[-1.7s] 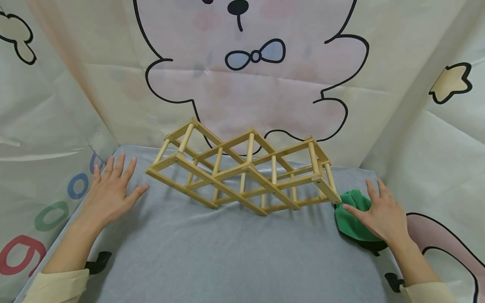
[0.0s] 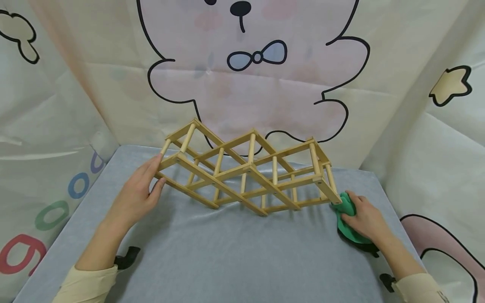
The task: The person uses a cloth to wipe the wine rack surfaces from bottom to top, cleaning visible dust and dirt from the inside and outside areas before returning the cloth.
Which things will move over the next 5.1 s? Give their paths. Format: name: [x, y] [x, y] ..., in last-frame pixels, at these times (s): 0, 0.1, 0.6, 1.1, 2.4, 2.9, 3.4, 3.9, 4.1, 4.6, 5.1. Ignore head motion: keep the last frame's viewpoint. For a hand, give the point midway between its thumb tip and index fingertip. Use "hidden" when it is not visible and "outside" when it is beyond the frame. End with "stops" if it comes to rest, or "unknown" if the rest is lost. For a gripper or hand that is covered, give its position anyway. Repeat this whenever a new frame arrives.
green cleaning cloth: [352, 221] [352, 220] [356, 212] [365, 207] [332, 224] [299, 231] [281, 230] [275, 231] [274, 231] [264, 227] [246, 220]
right hand: [350, 204] [351, 203] [362, 196] [374, 196] [339, 224] [301, 236] [275, 234] [265, 232] [265, 231] [255, 226] [240, 220]

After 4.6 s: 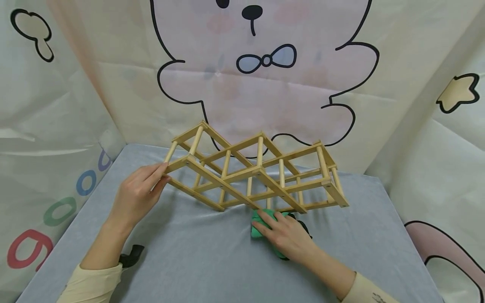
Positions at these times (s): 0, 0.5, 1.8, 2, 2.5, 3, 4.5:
green cleaning cloth: [271, 229] [254, 222] [235, 221] [234, 221] [218, 217] [199, 212] [222, 205]
right hand: [261, 228] [247, 221] [225, 220] [223, 221] [207, 216] [188, 210] [215, 202]

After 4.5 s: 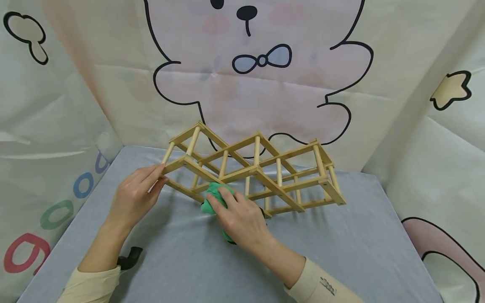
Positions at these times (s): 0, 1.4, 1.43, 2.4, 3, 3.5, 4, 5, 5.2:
green cleaning cloth: [221, 205] [258, 218] [258, 218] [274, 214] [290, 224] [300, 231] [305, 231] [338, 225] [342, 224]
right hand: [213, 202] [255, 212] [256, 211] [272, 208] [287, 216] [298, 225] [303, 222] [339, 216] [344, 215]

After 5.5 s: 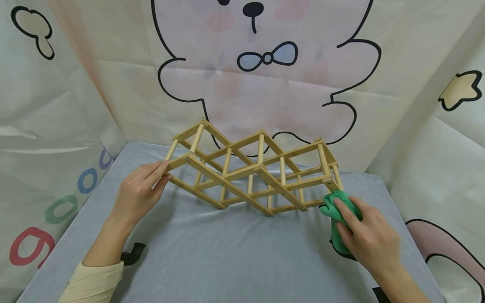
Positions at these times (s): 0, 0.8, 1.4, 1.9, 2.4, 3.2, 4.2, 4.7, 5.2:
green cleaning cloth: [340, 219] [327, 205] [314, 206] [298, 209] [291, 207] [268, 189] [244, 187] [233, 190] [209, 177]
right hand: [344, 210] [332, 197] [314, 198] [295, 205] [286, 207] [257, 190] [230, 190] [218, 194] [193, 180]

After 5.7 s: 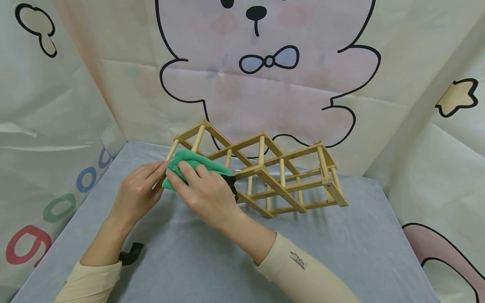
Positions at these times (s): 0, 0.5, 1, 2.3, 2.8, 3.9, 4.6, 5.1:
green cleaning cloth: [195, 171] [198, 173] [214, 186] [244, 191] [255, 192] [285, 213] [320, 207] [332, 214]
right hand: [176, 175] [178, 177] [196, 188] [240, 188] [251, 189] [283, 210] [320, 202] [333, 206]

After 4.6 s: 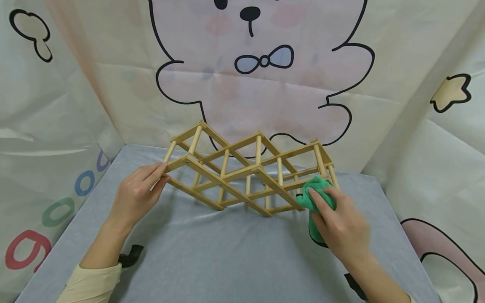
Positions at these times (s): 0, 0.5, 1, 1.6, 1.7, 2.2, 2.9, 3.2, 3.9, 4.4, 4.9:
green cleaning cloth: [318, 205] [330, 211] [347, 227] [370, 189] [367, 183] [343, 164] [336, 159] [341, 163] [335, 153] [327, 127] [282, 141]
right hand: [317, 199] [330, 203] [349, 216] [372, 182] [369, 175] [342, 158] [333, 154] [338, 160] [334, 148] [323, 122] [277, 137]

